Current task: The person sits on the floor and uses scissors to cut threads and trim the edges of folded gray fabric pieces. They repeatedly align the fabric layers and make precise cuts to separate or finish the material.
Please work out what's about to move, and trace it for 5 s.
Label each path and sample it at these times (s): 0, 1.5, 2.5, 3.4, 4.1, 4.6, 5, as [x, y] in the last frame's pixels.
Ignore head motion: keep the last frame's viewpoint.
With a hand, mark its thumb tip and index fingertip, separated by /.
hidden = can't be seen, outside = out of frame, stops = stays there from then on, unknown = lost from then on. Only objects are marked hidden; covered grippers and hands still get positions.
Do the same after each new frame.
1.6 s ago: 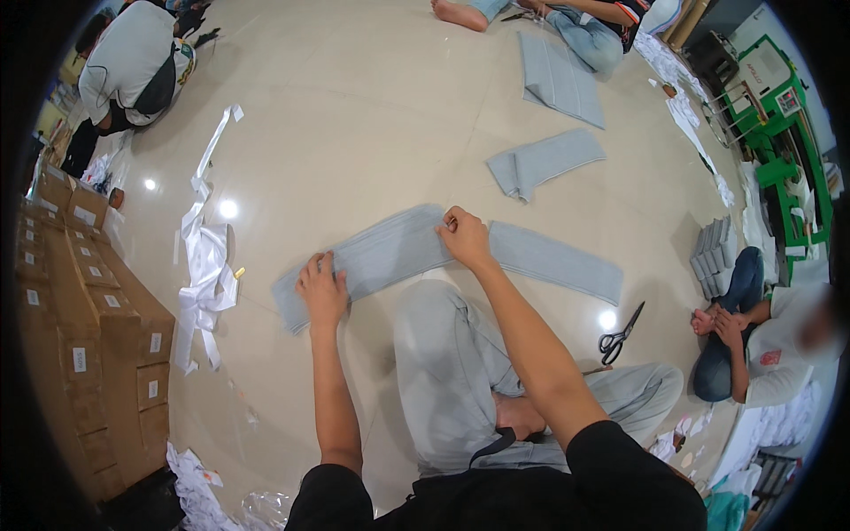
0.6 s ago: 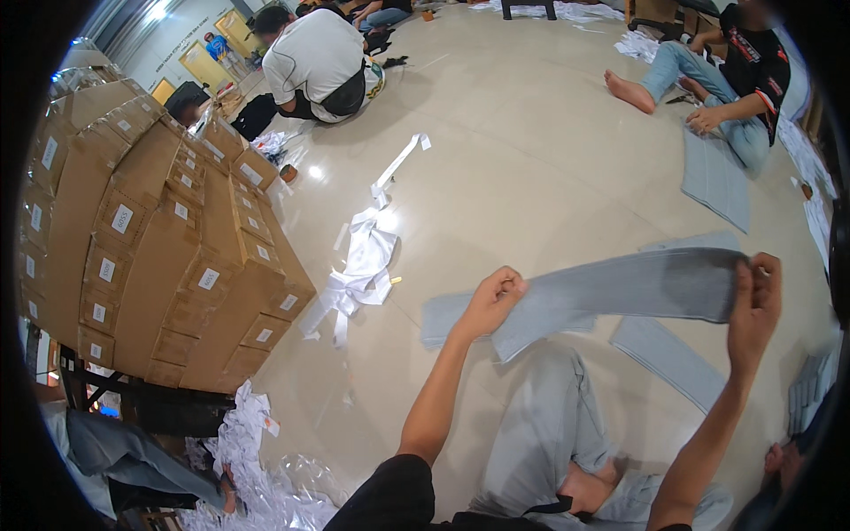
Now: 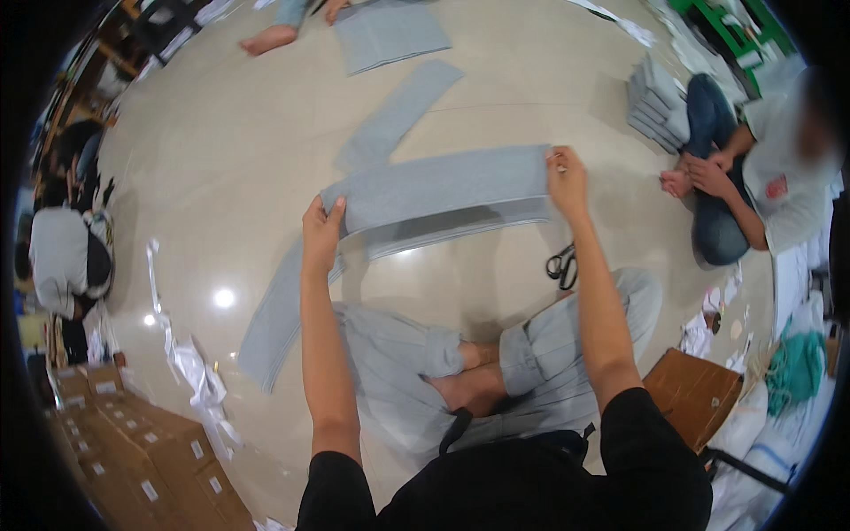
gray fabric strip: [442, 185] [453, 217] stops
left hand: [346, 199]/[344, 197] [357, 235]/[349, 239] [360, 234]/[350, 238] [361, 237]/[351, 239] [363, 236]/[351, 238] [363, 236]/[355, 238] [366, 234]/[360, 237]
right hand: [548, 154]/[550, 153] [543, 183]/[542, 189] [544, 189]/[540, 184] [540, 185]/[535, 185] [562, 166]/[561, 176] [534, 189]/[538, 188] [538, 194]/[545, 190]

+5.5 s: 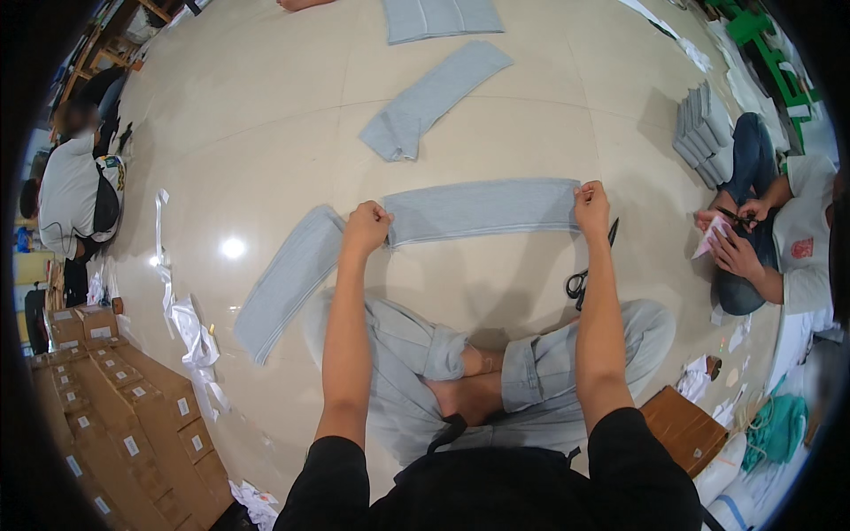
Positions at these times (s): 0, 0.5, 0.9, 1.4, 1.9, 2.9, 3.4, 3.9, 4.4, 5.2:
gray fabric strip: [288, 279] [288, 279] [288, 279] [289, 281] [285, 290] [479, 205] [473, 204] [481, 205] [486, 215] [486, 215]
gray fabric strip: hidden hidden hidden hidden hidden [286, 279] [286, 279] [286, 279] [288, 283] [375, 220]
left hand: [390, 216]/[381, 219] [392, 214]/[383, 210] [341, 217]/[336, 220] [271, 324]/[264, 319] [306, 267]/[296, 251] [387, 199]/[381, 202] [381, 207]/[375, 212] [356, 204]/[352, 210] [303, 282]/[289, 270] [290, 290]/[279, 288]
right hand: [576, 191]/[581, 191] [589, 197]/[591, 195] [414, 199]/[417, 196] [342, 228]/[342, 209] [319, 233]/[321, 228] [576, 198]/[581, 199] [569, 190]/[571, 191] [576, 182]/[578, 181] [331, 235]/[339, 222] [471, 156]/[480, 150]

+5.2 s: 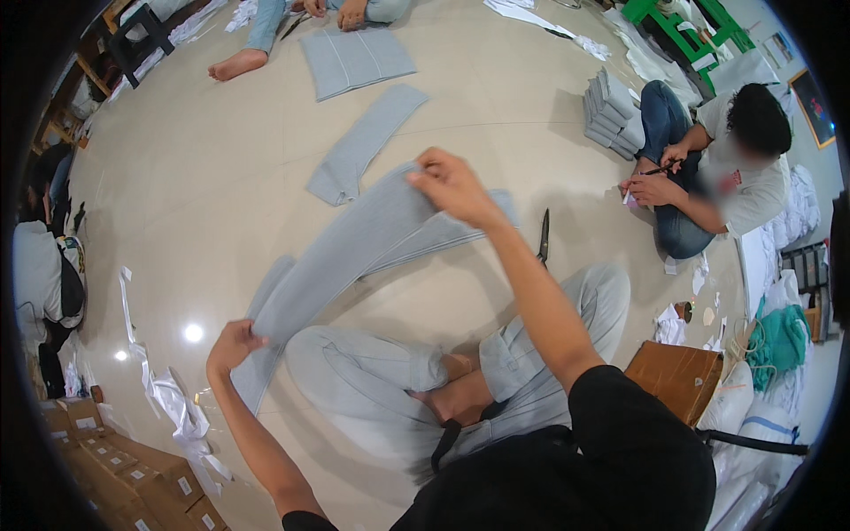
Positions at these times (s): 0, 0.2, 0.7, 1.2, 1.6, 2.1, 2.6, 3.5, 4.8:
gray fabric strip: [339, 254] [406, 216] [424, 232] [427, 231] [423, 231] [428, 233] [428, 233] [428, 233] hidden
gray fabric strip: [266, 292] [266, 292] [266, 292] [266, 292] [266, 292] [233, 346] [215, 361] [426, 211] [440, 217]
left hand: [269, 338]/[258, 338] [302, 268]/[294, 269] [333, 256]/[329, 258] [341, 254]/[335, 258] [343, 255]/[336, 260] [280, 315]/[267, 306] [281, 308]/[267, 293] [331, 223]/[325, 227] [339, 243]/[333, 250]
right hand: [411, 179]/[417, 174] [498, 175]/[502, 177] [502, 199]/[506, 201] [507, 200]/[511, 201] [510, 196]/[512, 195] [298, 276]/[295, 262] [288, 278]/[285, 271] [509, 186]/[512, 188] [511, 199]/[512, 201]

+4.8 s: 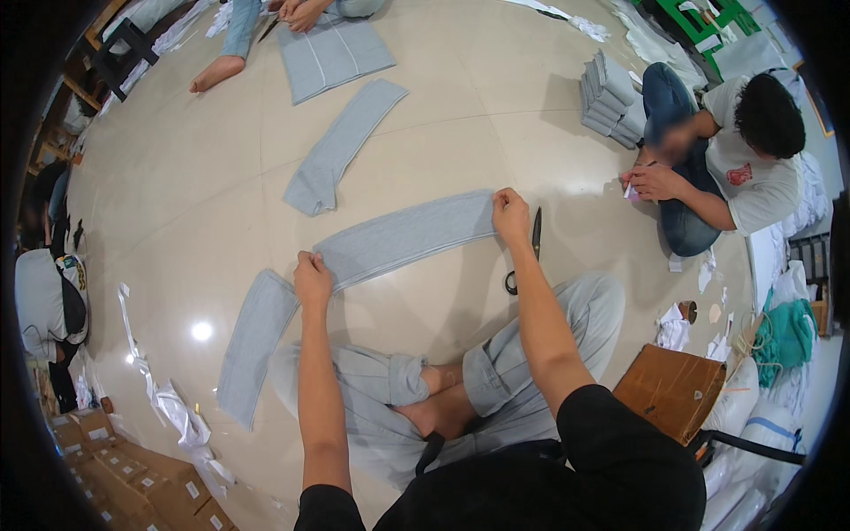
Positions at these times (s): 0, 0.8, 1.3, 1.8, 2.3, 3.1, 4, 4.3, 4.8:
left hand: [318, 253]/[313, 261] [315, 257]/[311, 264] [315, 257]/[310, 263] [314, 257]/[309, 262] [315, 257]/[309, 263] [490, 245]/[482, 212] [490, 244]/[482, 213] [490, 244]/[480, 210] [486, 243]/[475, 210]
right hand: [497, 197]/[499, 198] [489, 196]/[491, 194] [493, 194]/[492, 192] [513, 184]/[508, 185] [487, 185]/[490, 187] [511, 161]/[507, 166] [504, 173]/[505, 180] [487, 202]/[494, 203] [484, 198]/[492, 197]

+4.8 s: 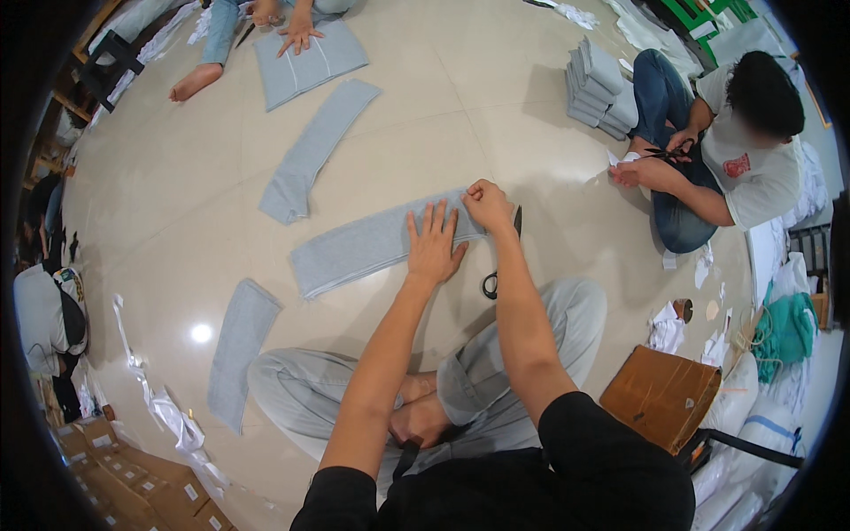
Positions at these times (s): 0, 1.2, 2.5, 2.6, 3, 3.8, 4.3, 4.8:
gray fabric strip: [382, 240] [384, 238] [364, 249] stops
gray fabric strip: [236, 349] [236, 349] [227, 366] [228, 364] [212, 379] [207, 388] stops
left hand: [464, 245]/[452, 211] [411, 271]/[389, 240] [281, 364]/[260, 353] [260, 366]/[241, 358] [234, 311]/[220, 298] [244, 320]/[243, 314] [248, 334]/[248, 327] [259, 339]/[259, 339]
right hand: [464, 197]/[472, 195] [470, 200]/[476, 189] [262, 294]/[265, 281] [262, 291]/[266, 277] [255, 299]/[249, 287] [234, 291]/[241, 291] [243, 321]/[246, 312] [231, 308]/[240, 304]

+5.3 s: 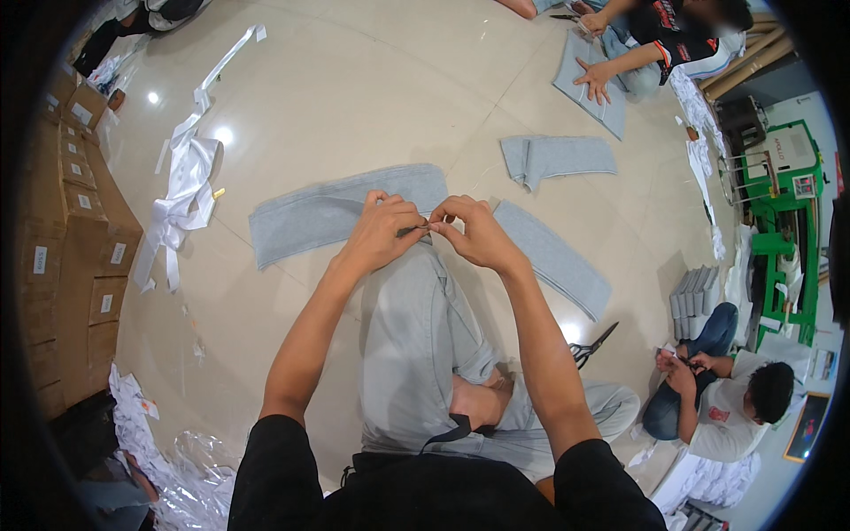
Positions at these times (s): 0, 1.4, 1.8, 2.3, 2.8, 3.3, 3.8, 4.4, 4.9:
gray fabric strip: [340, 219] [587, 240] [548, 260] stops
left hand: [423, 233]/[421, 230] [505, 192]/[493, 192] [505, 213]/[490, 194] [476, 204]/[472, 183] [475, 205]/[471, 186] [476, 231]/[464, 205] [456, 231]/[453, 216] [476, 224]/[461, 216] [464, 229]/[456, 224]
right hand: [434, 226]/[438, 223] [653, 271]/[648, 272] [596, 285]/[594, 287] [605, 290]/[602, 293] [602, 293]/[599, 293] [604, 292]/[606, 295] [573, 335]/[592, 335] [561, 344]/[571, 347] [591, 333]/[584, 336]

